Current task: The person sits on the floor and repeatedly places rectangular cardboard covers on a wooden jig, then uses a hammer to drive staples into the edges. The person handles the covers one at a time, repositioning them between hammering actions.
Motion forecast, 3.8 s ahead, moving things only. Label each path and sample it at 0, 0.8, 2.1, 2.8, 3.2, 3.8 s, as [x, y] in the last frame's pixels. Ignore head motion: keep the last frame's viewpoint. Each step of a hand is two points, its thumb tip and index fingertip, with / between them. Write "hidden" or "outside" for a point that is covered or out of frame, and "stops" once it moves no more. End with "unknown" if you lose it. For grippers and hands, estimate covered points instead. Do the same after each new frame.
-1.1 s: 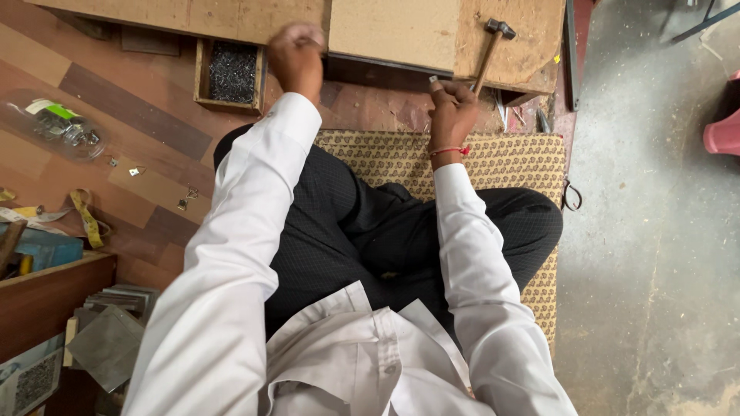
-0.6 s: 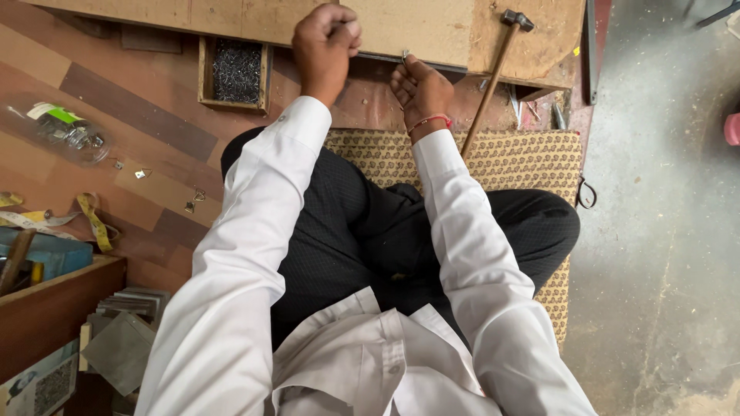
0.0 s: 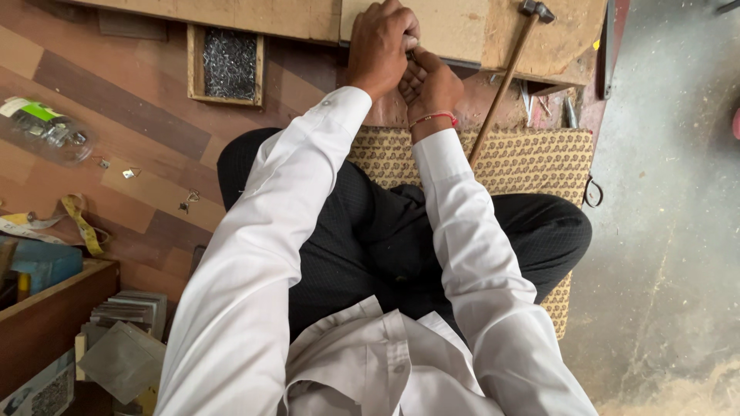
wooden-handled hammer: [505, 82] [505, 82] [486, 91] [445, 120] [463, 107] [493, 96]
left hand: [410, 33]/[411, 36] [406, 35]/[407, 40] [413, 38]/[411, 43] [403, 36]/[407, 39] [391, 33]/[399, 16] [397, 39]/[404, 32]
right hand: [424, 42]/[412, 43] [425, 45]/[414, 43] [453, 151]/[471, 127] [442, 186]/[457, 152] [439, 180]/[457, 153] [448, 171]/[472, 142]

